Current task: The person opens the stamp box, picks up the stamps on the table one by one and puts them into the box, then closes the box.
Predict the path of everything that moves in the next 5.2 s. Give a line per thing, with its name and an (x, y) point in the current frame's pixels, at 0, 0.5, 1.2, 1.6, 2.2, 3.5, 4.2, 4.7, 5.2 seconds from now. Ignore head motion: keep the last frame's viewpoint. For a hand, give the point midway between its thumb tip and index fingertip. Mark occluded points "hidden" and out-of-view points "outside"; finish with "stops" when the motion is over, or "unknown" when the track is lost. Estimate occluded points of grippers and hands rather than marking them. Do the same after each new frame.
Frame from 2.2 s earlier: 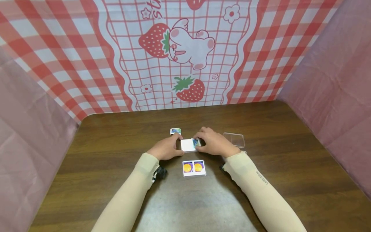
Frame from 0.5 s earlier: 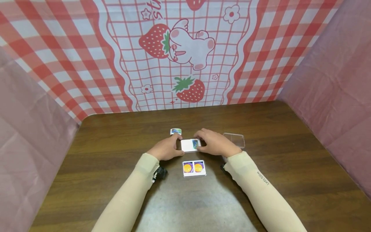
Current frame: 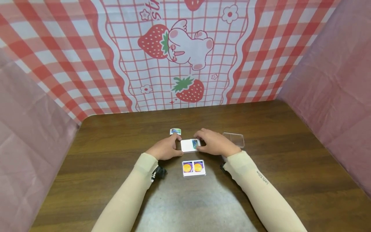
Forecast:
blue-green stamp: (176, 131) (176, 131) (176, 131) (176, 131) (176, 131) (180, 127) (182, 129) stops
right hand: (198, 143) (198, 143) (202, 139) (201, 132) (186, 129) (188, 130) (185, 127) (187, 128) (188, 128)

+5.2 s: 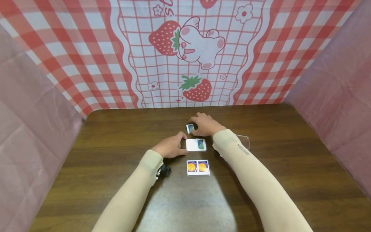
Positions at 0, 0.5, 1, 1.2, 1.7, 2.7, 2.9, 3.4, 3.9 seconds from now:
blue-green stamp: (190, 128) (191, 129) (194, 129) (196, 129) (198, 134) (195, 143) (195, 143) (194, 144) (192, 145)
right hand: (193, 128) (194, 129) (197, 129) (199, 130) (201, 134) (196, 143) stops

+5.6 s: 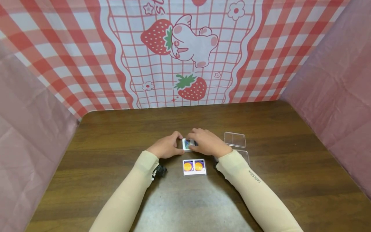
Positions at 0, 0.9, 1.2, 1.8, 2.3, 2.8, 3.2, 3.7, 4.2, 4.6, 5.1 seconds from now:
blue-green stamp: (197, 144) (197, 144) (197, 144) (197, 142) (197, 139) (197, 137) stops
blue-green stamp: (188, 144) (188, 144) (188, 144) (188, 142) (187, 140) (187, 137) stops
white stamp box base: hidden (193, 144) (192, 144) (192, 143) (192, 140) (192, 137) stops
right hand: (191, 143) (199, 134) (206, 132) (209, 131) (211, 130) (211, 131) (211, 131) (212, 130) (225, 125) (226, 126) (228, 129)

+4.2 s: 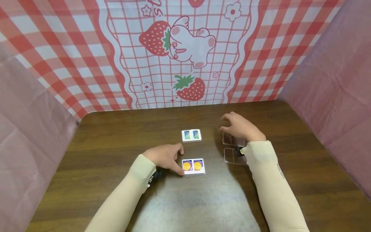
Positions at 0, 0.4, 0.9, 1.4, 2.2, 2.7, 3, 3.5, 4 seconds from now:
stamp box base with yellow stamps: (193, 166) (194, 166) (196, 163) (194, 153) stops
clear plastic lid: (234, 139) (234, 139) (234, 139) (233, 139) (228, 132) (219, 121) (217, 122) (217, 126) (217, 126)
left hand: (187, 164) (187, 166) (191, 162) (190, 153) stops
right hand: (223, 124) (225, 126) (226, 128) (237, 136) (231, 133) (224, 123) (223, 124) (222, 127) (221, 128)

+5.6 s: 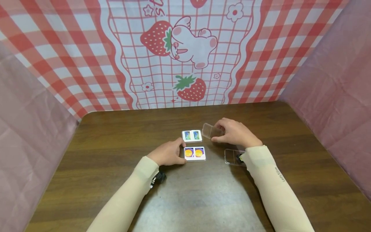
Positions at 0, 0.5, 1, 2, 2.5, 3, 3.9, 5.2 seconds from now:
clear plastic lid: (212, 132) (204, 137) (198, 144) (195, 150) (194, 151) (194, 151) (195, 153) (194, 159)
right hand: (217, 134) (209, 139) (204, 144) (200, 153) (199, 153) (199, 151) (205, 154) (220, 141)

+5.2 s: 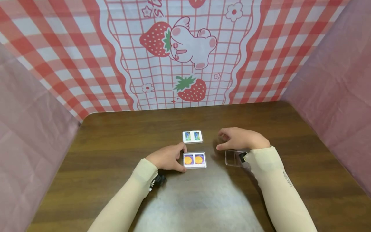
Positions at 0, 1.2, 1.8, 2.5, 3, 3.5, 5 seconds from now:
clear plastic lid: (237, 159) (237, 159) (237, 159) (237, 159) (237, 157) (231, 149) (204, 127)
left hand: (190, 162) (184, 140) (189, 137) (189, 141) stops
right hand: (220, 142) (224, 144) (227, 144) (232, 150) (240, 156) (234, 150) (208, 129)

